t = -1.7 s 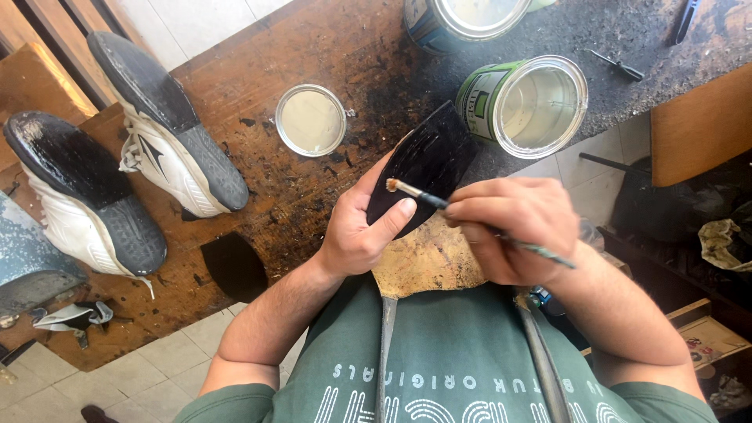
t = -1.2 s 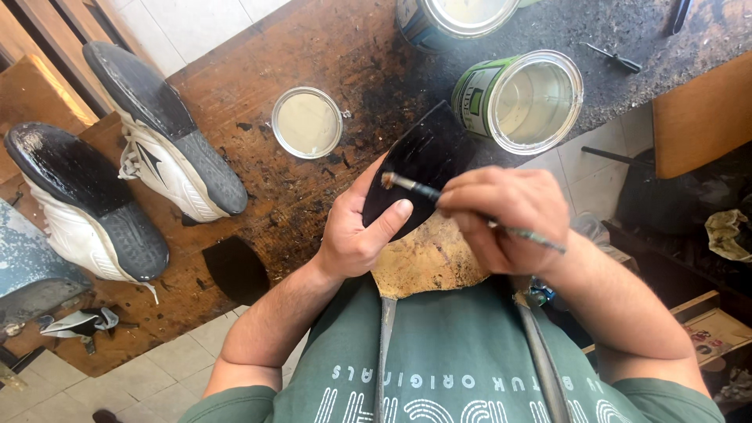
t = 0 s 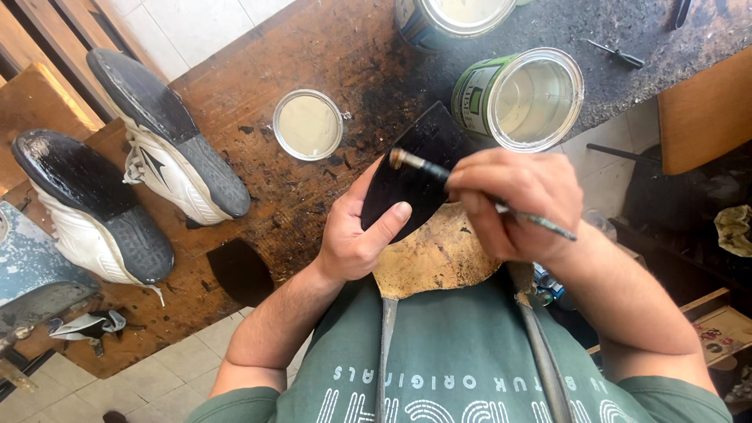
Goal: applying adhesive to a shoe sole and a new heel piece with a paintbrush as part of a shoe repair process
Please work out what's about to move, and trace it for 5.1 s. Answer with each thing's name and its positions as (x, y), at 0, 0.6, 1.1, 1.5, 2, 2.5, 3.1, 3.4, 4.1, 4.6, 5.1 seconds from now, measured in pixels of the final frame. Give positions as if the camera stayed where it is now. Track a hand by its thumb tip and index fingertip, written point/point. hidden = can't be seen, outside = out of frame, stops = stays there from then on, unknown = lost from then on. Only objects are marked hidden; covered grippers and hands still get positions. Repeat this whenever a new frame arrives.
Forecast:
black rubber sole piece: (416, 165) (413, 169) (410, 166) (410, 167) (411, 170) (393, 172) (368, 181) (383, 190) (374, 186) (376, 185) (387, 186)
thin dark green paintbrush: (482, 196) (507, 171) (511, 197) (504, 199) (478, 196) (578, 159) (656, 187) (655, 149) (598, 92) (680, 102) (657, 223)
left hand: (403, 208)/(399, 156) (401, 207)/(397, 153) (398, 205)/(393, 151) (396, 205)/(394, 153) (396, 208)/(390, 155) (368, 219)/(360, 156) (311, 188)/(393, 159) (316, 195)/(377, 165) (301, 181)/(373, 128) (295, 181)/(380, 129) (301, 187)/(395, 133)
right hand: (469, 186)/(454, 183) (489, 153)/(477, 150) (497, 187)/(474, 187) (488, 190)/(470, 189) (457, 188)/(442, 187) (579, 158)/(563, 144) (659, 181)/(638, 166) (651, 126)/(625, 136) (589, 73)/(582, 92) (690, 74)/(667, 98) (741, 283)/(634, 222)

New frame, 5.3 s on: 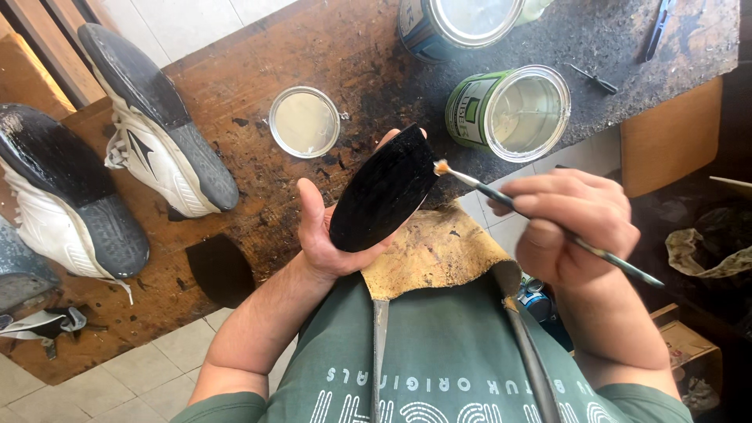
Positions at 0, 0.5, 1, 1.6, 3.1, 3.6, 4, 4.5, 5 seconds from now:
thin dark green paintbrush: (548, 224) (497, 199) (492, 200) (510, 189) (484, 191) (507, 180) (502, 177) (521, 177) (505, 188)
right hand: (542, 204)/(520, 205) (484, 191)/(474, 181) (477, 187)/(472, 186) (501, 179)/(479, 178) (477, 177)/(466, 177) (502, 168)/(491, 166) (495, 164)/(484, 164) (516, 160)/(497, 160) (496, 178)/(477, 177)

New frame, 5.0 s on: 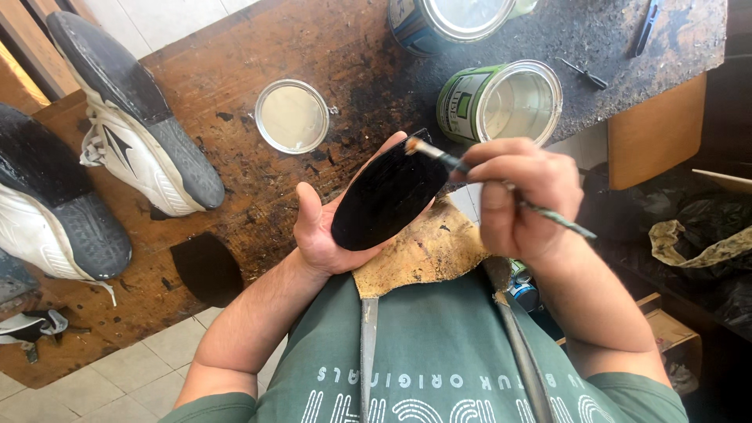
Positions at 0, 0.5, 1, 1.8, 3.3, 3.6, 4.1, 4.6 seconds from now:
black rubber sole piece: (389, 192) (390, 193) (386, 189) (376, 184) (363, 182) (365, 177) (368, 169) (370, 168)
thin dark green paintbrush: (501, 189) (482, 189) (480, 188) (540, 157) (614, 173) (618, 153) (579, 126) (656, 126)
left hand: (300, 187)/(399, 138) (300, 189)/(403, 138) (298, 183)/(399, 137) (283, 177)/(376, 126) (301, 159)/(395, 120) (311, 149)/(392, 112) (316, 140)/(398, 105) (316, 137)/(406, 102)
right hand: (492, 179)/(472, 178) (468, 178)/(453, 177) (470, 180)/(454, 172) (528, 165)/(505, 151) (660, 189)/(620, 171) (617, 137)/(601, 140) (572, 108)/(566, 123) (699, 119)/(675, 126)

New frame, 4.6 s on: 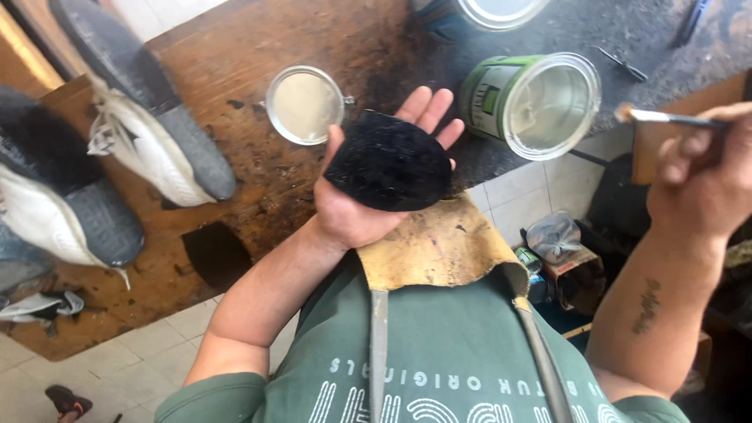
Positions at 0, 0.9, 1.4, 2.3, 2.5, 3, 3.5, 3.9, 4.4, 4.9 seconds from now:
black rubber sole piece: (387, 162) (395, 165) (394, 167) (395, 171) (392, 176) (389, 172) (393, 176) stops
thin dark green paintbrush: (699, 122) (478, 214) (450, 225) (447, 211) (469, 193) (488, 205) (465, 214) (461, 213) (446, 218) (460, 204)
left hand: (331, 128)/(427, 91) (349, 131)/(443, 91) (351, 134)/(437, 89) (354, 139)/(439, 97) (349, 138)/(434, 97) (341, 138)/(427, 92) (347, 145)/(434, 96) (353, 149)/(437, 100) (355, 142)/(437, 99) (347, 146)/(431, 98)
right hand: (749, 116)/(720, 123) (471, 211)/(446, 195) (443, 223)/(423, 204) (437, 205)/(419, 189) (464, 190)/(448, 172) (477, 197)/(455, 194) (459, 203)/(439, 198) (455, 208)/(436, 192) (440, 214)/(421, 200) (457, 200)/(441, 181)

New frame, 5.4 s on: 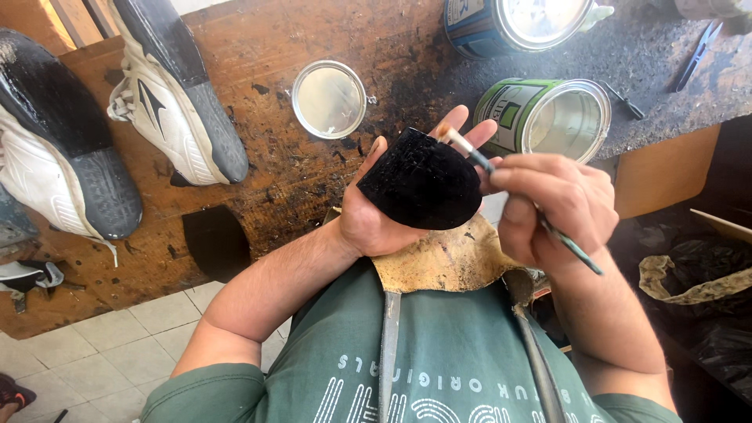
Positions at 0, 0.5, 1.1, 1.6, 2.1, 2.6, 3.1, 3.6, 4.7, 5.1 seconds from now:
thin dark green paintbrush: (521, 200) (506, 216) (488, 182) (677, 178) (631, 146) (710, 152) (563, 257) (485, 209) (475, 221) (483, 221)
right hand: (518, 194)/(500, 179) (505, 203)/(472, 204) (489, 179)/(469, 163) (686, 152)/(644, 163) (632, 126)/(610, 142) (737, 133)/(693, 144) (573, 250)/(536, 238) (480, 209)/(469, 186) (472, 220)/(456, 197) (482, 216)/(464, 202)

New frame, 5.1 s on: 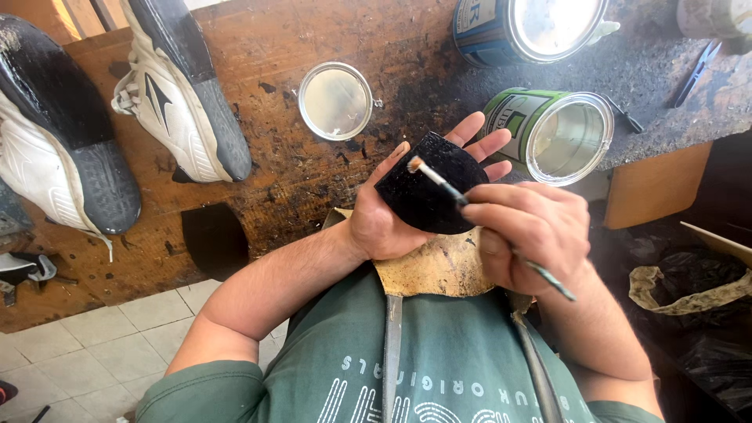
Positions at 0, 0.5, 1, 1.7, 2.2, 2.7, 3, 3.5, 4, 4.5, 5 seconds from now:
black rubber sole piece: (432, 183) (432, 186) (433, 186) (434, 189) (435, 191) (432, 191) (433, 190) (432, 189) (429, 187) (415, 182) (421, 218)
thin dark green paintbrush: (492, 230) (496, 212) (511, 197) (546, 158) (516, 200) (541, 185) (518, 198) (531, 182) (543, 196) (620, 191) (547, 185)
left hand: (402, 145)/(480, 117) (405, 147)/(484, 122) (403, 147)/(480, 122) (406, 150)/(479, 125) (406, 147)/(481, 124) (401, 144)/(482, 126) (402, 142)/(479, 124) (400, 143)/(481, 123) (397, 140)/(479, 122) (376, 141)/(459, 114) (343, 212)/(441, 131)
right hand: (492, 225)/(473, 210) (491, 209)/(476, 191) (507, 193)/(485, 178) (568, 150)/(523, 141) (517, 192)/(495, 179) (536, 174)/(516, 166) (518, 187)/(493, 179) (525, 168)/(503, 163) (544, 182)/(523, 175) (626, 204)/(605, 163) (495, 210)/(526, 182)

